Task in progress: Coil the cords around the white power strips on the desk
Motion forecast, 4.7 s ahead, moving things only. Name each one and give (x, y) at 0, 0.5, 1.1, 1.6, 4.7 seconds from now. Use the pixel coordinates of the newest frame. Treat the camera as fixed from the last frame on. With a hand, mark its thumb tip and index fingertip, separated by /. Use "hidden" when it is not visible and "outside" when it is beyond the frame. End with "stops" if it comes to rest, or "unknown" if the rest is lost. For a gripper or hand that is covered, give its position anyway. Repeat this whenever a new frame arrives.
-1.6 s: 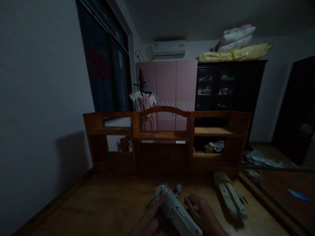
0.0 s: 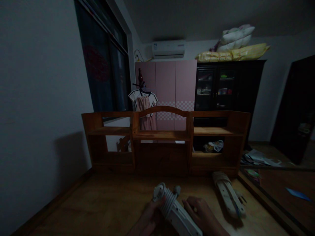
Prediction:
white power strip with gray cord: (177, 212) (177, 212) (177, 212) (176, 213) (65, 218)
white power strip with cream cord: (228, 195) (228, 195) (228, 195) (228, 195) (170, 196)
left hand: (164, 197)/(166, 196) (164, 196)/(166, 195) (162, 194)/(168, 194) (163, 193)/(168, 192) outside/(77, 221)
right hand: (185, 202)/(187, 212) (186, 202)/(188, 213) (185, 202)/(188, 212) (185, 202)/(188, 212) (173, 217)/(172, 192)

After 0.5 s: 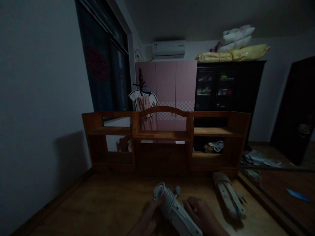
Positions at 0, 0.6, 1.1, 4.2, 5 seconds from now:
white power strip with gray cord: (177, 212) (177, 212) (176, 213) (65, 218) (60, 221)
white power strip with cream cord: (229, 196) (229, 196) (229, 196) (170, 196) (99, 199)
left hand: (164, 197)/(166, 195) (162, 194)/(168, 194) (163, 193)/(168, 192) outside/(77, 221) outside/(71, 224)
right hand: (186, 203)/(188, 214) (185, 202)/(188, 213) (185, 202)/(188, 213) (173, 218)/(172, 192) (105, 211)/(107, 198)

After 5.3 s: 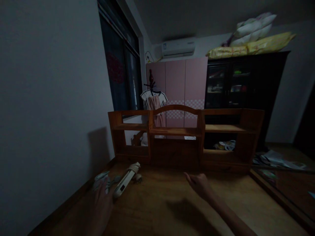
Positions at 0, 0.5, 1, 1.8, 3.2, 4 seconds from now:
left hand: (111, 194)/(119, 184) (161, 171)/(163, 168) (159, 173)/(160, 174) (156, 176)/(157, 177) stops
right hand: (186, 175)/(190, 185) (222, 180)/(222, 189) (217, 184)/(226, 197) (216, 187)/(225, 198) (214, 185)/(223, 197) (214, 185)/(222, 198)

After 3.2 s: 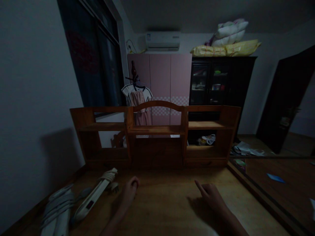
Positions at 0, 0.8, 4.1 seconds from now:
white power strip with cream cord: (96, 194) (96, 194) (174, 186)
left hand: (137, 184)/(138, 185) (137, 184)/(139, 185) (168, 198)/(165, 179)
right hand: (197, 185)/(205, 196) (197, 185)/(204, 198) (185, 183)/(183, 170)

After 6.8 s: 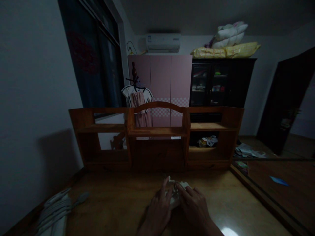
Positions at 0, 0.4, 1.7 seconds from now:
white power strip with cream cord: (176, 195) (176, 196) (169, 205)
left hand: (162, 207)/(174, 186) (167, 210)/(175, 191) (171, 192)/(176, 201)
right hand: (183, 194)/(177, 183) (184, 196)/(177, 184) (189, 192)/(181, 178)

